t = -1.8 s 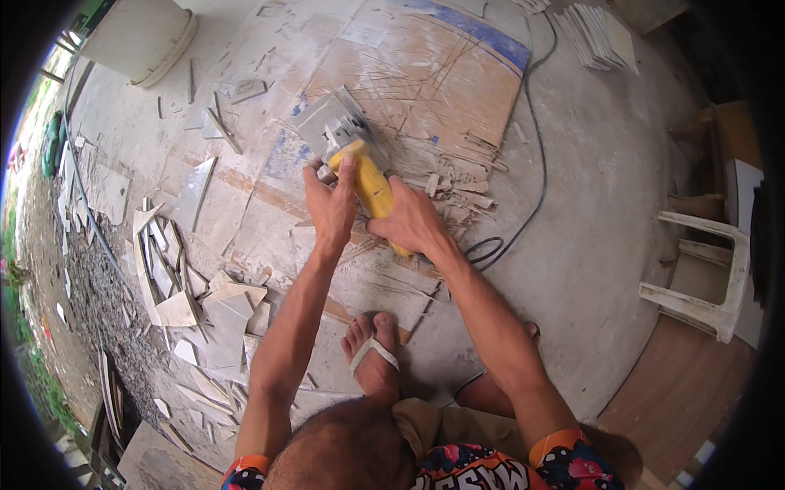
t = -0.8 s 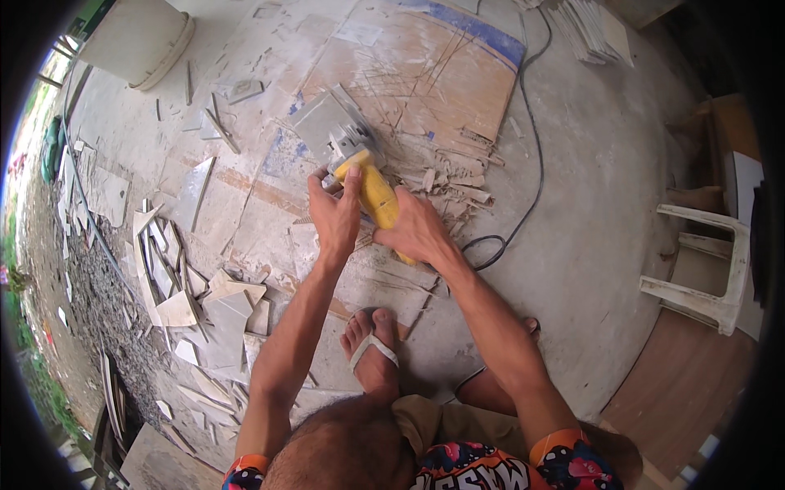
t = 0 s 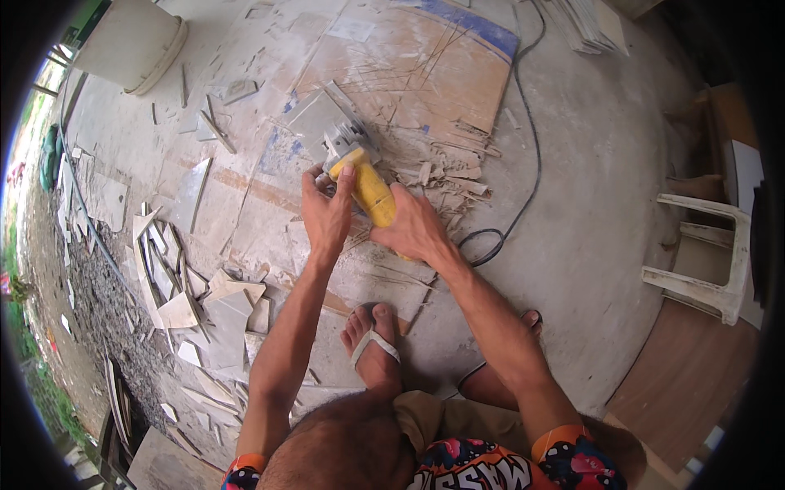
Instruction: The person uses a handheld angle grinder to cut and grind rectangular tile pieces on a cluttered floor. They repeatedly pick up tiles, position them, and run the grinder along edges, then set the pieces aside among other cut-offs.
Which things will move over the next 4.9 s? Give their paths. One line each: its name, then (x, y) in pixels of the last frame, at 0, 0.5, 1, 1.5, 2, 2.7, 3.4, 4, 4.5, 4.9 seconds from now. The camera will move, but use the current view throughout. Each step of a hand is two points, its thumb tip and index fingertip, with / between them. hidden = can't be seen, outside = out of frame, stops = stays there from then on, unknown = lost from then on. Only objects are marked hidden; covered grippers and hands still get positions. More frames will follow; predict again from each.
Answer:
yellow angle grinder: (368, 181) (371, 187) (374, 192) (374, 195) (377, 199) (428, 122) (436, 129) (438, 126) (403, 126) (404, 123)
grey rectangular tile: (318, 122) (320, 123) (319, 127) (321, 129) (323, 131) (326, 135) (288, 115) (333, 104) (627, 27) (613, 24)
left hand: (349, 166)/(326, 165) (347, 168)/(317, 167) (351, 169)/(319, 167) (351, 172)/(321, 168) (351, 174)/(322, 169) (367, 171)/(314, 141) (310, 145)/(260, 128) (332, 138)/(335, 128) (645, 60)/(604, 51) (614, 47)/(582, 19)
right hand: (380, 230)/(396, 205) (381, 235)/(400, 211) (382, 239)/(400, 213) (388, 242)/(405, 218) (390, 245)/(405, 222) (425, 174)/(444, 158) (429, 174)/(450, 163) (424, 174)/(447, 159) (394, 168)/(428, 144) (380, 165)/(410, 146)

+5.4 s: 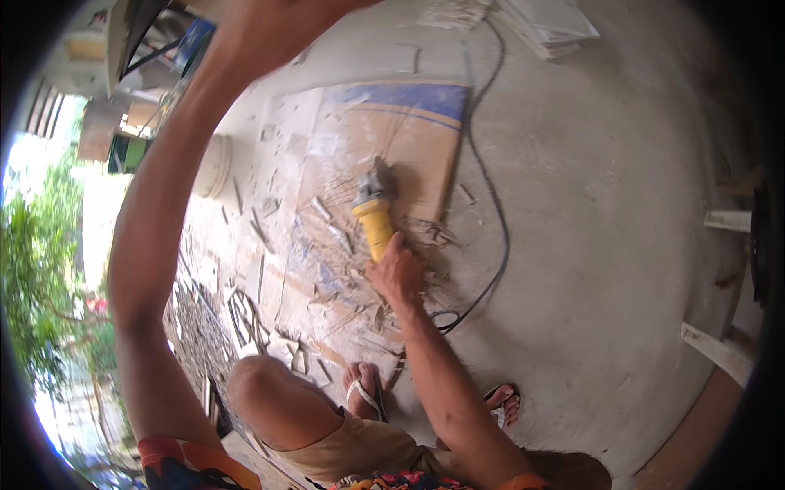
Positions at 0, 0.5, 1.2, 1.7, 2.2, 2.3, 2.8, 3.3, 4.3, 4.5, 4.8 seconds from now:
yellow angle grinder: (375, 218) (413, 207) (369, 258) (382, 248) (378, 253) (372, 258) (331, 274) (333, 290) (359, 283) stops
long white rectangular tile: hidden (306, 399) (312, 396) (289, 407) stops
beige L-shaped tile offcut: (238, 344) (238, 344) (238, 344) (238, 344) (238, 344) (238, 344) (238, 344) (238, 344) (236, 330) stops
left hand: outside (293, 400)/(282, 396) (335, 410)/(306, 398) (299, 414)/(293, 416) (330, 399)/(328, 392) (338, 381)/(337, 369) (339, 290)/(339, 288) (337, 302)/(347, 300) (253, 317)/(249, 329) (274, 360)/(276, 370) (277, 369)/(283, 371)
right hand: (372, 260)/(398, 241) (411, 246)/(430, 223) (382, 287)/(393, 261) (394, 278)/(405, 251) (390, 282)/(402, 254) (385, 286)/(394, 257) (360, 300)/(368, 277) (362, 311)/(362, 288) (371, 306)/(376, 280) stops

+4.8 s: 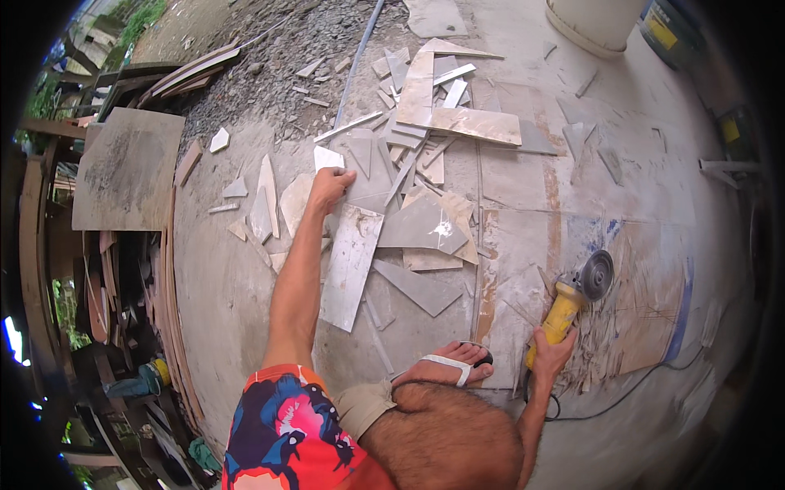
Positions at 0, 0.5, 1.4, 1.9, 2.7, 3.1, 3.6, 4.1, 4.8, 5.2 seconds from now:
grey wedge-shaped tile offcut: (369, 181) (301, 119) (369, 179) stops
left hand: (354, 172)/(351, 177) (282, 131)/(288, 132) (429, 261)/(432, 245) (459, 304)/(468, 281) (467, 316)/(479, 298) (471, 318)/(483, 299) (472, 289)/(474, 258) (670, 229)/(650, 208) (615, 283)/(590, 257) (235, 393)/(222, 383)
right hand: (539, 328)/(562, 323) (542, 330)/(563, 324) (543, 325)/(566, 320) (537, 326)/(566, 325) (531, 323)/(560, 326) (532, 325)/(559, 326) (597, 335)/(608, 333) (623, 276)/(629, 249) (580, 436)/(577, 433) outside

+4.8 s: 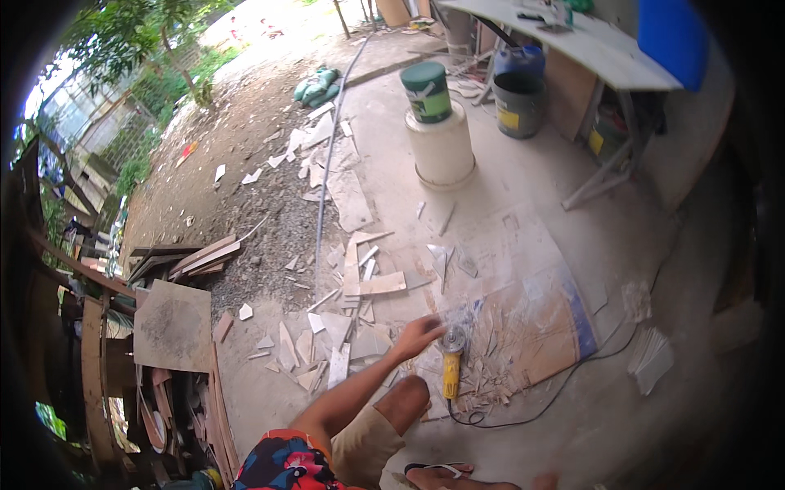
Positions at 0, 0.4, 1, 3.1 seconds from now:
left hand: (440, 337)/(434, 330) (288, 442)/(278, 443) outside unknown
right hand: (543, 435)/(543, 434) outside outside outside/(506, 489)

